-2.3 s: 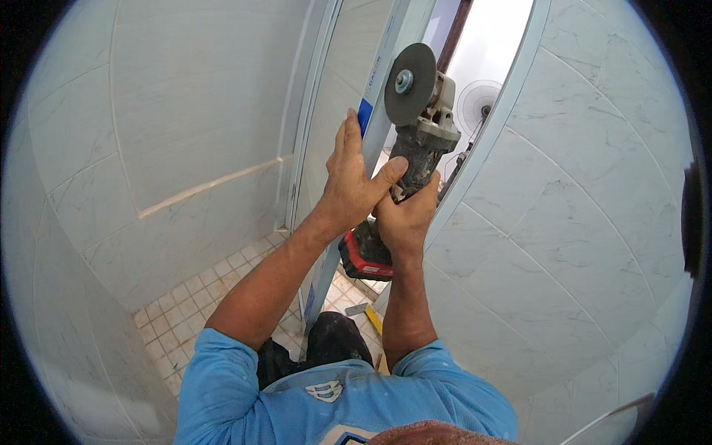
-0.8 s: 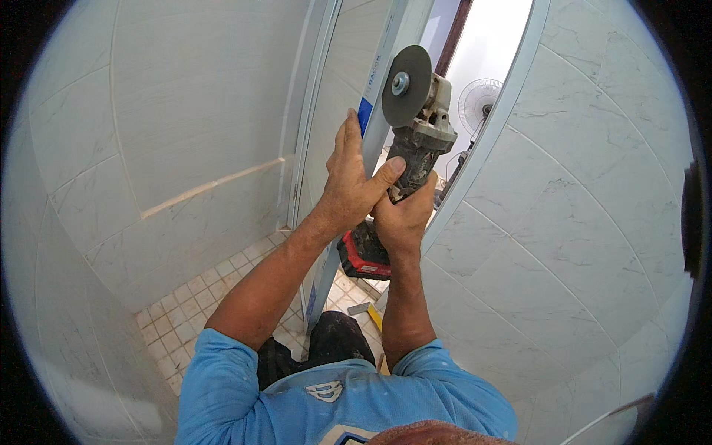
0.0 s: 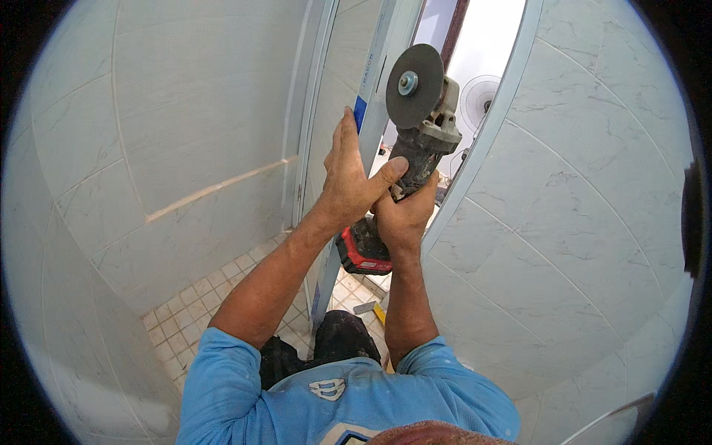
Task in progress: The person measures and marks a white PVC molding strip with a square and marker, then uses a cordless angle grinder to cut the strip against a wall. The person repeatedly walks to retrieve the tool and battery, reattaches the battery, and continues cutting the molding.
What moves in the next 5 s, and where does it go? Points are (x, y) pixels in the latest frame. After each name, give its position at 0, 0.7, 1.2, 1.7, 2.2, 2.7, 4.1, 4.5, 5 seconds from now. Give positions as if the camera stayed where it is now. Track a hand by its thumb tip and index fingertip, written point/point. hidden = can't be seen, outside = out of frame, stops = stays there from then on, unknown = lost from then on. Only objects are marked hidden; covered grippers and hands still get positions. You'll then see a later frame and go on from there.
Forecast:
red and black battery pack: (364, 256) (369, 257) (370, 258) (369, 258) (381, 257) (380, 257) (385, 258) (389, 260) (387, 264)
pale PVC door: (343, 103) (346, 104) (348, 105) (348, 106) (359, 97) (358, 95) (359, 94) stops
left hand: (404, 164)/(347, 113) (407, 161)/(353, 115) (406, 162)/(354, 115) (406, 161)/(355, 115) (415, 163)/(363, 116) (412, 160)/(362, 117) (411, 161)/(361, 118) stops
right hand: (379, 174)/(407, 164) (381, 172)/(409, 164) (381, 174)/(411, 163) (381, 175)/(412, 163) (392, 172)/(421, 162) (389, 171)/(419, 162) (394, 167)/(421, 160) (398, 169)/(425, 161) (398, 174)/(424, 168)

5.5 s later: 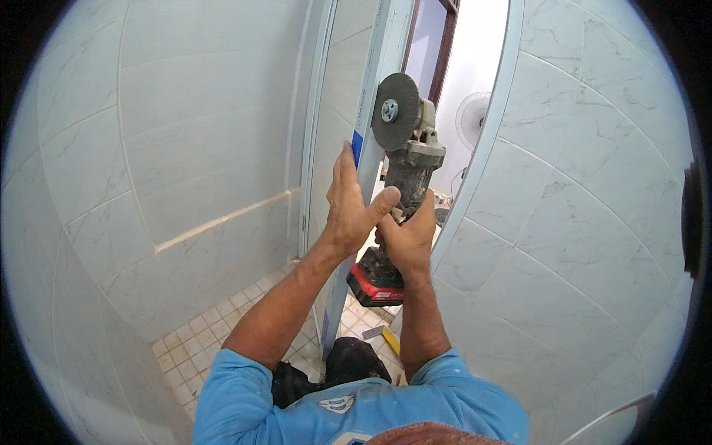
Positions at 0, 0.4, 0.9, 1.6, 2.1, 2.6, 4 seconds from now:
cordless angle grinder: (408, 181) (483, 177) (545, 283) (505, 349) (471, 336) (470, 338) (463, 193)
red and black battery pack: (374, 288) (401, 282) (452, 346) (427, 356) (416, 372) (424, 366) (432, 220)
pale PVC door: (343, 123) (367, 158) (376, 288) (376, 288) (376, 288) (359, 269) (247, 143)
left hand: (394, 192)/(345, 149) (388, 189)/(361, 160) (393, 315)/(392, 303) (419, 332)/(430, 332) (407, 352)/(415, 357) (366, 333)/(359, 334) (307, 328)/(293, 328)
right hand: (379, 207)/(402, 196) (438, 213)/(454, 195) (510, 317)/(514, 275) (469, 375)/(474, 351) (447, 353)/(449, 341) (445, 353)/(447, 347) (449, 189)/(450, 200)

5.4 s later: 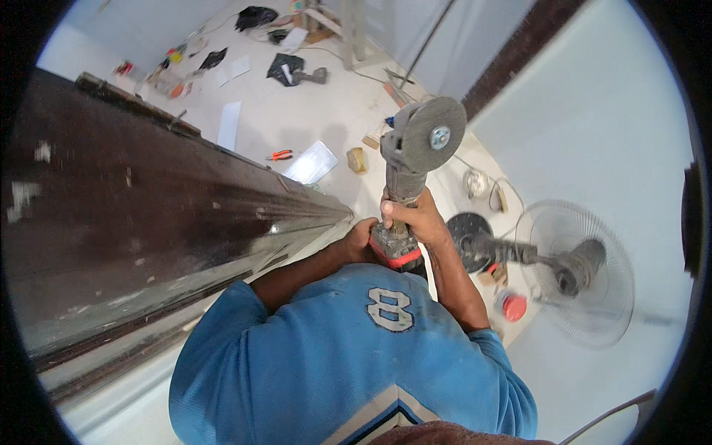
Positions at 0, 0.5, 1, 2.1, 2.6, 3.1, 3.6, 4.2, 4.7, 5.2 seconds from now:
cordless angle grinder: (406, 180) (361, 66) (331, 2) (325, 63) (328, 67) (313, 62) stops
red and black battery pack: (398, 256) (389, 146) (346, 77) (309, 108) (309, 110) (306, 105) stops
black battery pack: (319, 76) (319, 76) (319, 76) (319, 76) (319, 76) (319, 76) (318, 80) (334, 83) (331, 108) (327, 98)
cordless impact driver: (296, 76) (296, 76) (296, 76) (296, 76) (296, 76) (296, 76) (302, 72) (318, 70) (315, 76) (301, 92)
left hand: (386, 219)/(402, 227) (364, 142)/(372, 140) (347, 88)/(352, 90) (305, 103)/(304, 109) (305, 108)/(305, 111) (301, 103)/(295, 105) (314, 93)/(325, 89) (322, 82)/(325, 79) (313, 111)/(316, 115) (311, 98)/(322, 99)
right hand: (382, 206)/(382, 201) (366, 103)/(350, 94) (331, 34)/(324, 29) (330, 70)/(335, 69) (332, 75)/(336, 74) (313, 73)/(317, 66) (307, 77)/(305, 80) (317, 78)/(319, 78) (316, 79)/(314, 75) (307, 92)/(305, 82)

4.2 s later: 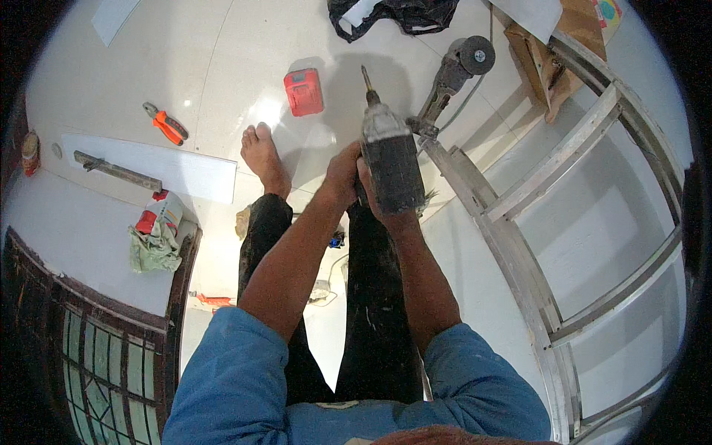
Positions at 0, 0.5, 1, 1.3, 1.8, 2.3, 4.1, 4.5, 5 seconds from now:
cordless angle grinder: (448, 78) (448, 78) (448, 78) (458, 84) outside hidden (218, 422) (170, 398) (103, 369)
black battery pack: (363, 187) (310, 172) (308, 210) (299, 203) (249, 249) outside (224, 405) (187, 381) (122, 369)
cordless impact driver: (392, 158) (378, 133) (357, 39) (364, 43) (364, 43) hidden hidden hidden hidden
left hand: (369, 142)/(381, 143) (286, 137)/(288, 134) (289, 188)/(310, 177) (279, 177)/(302, 164) (186, 229)/(211, 203) unknown
right hand: (360, 168)/(368, 154) (365, 147)/(385, 123) (357, 61)/(387, 46) (428, 100)/(441, 107) (337, 377)/(382, 360) unknown

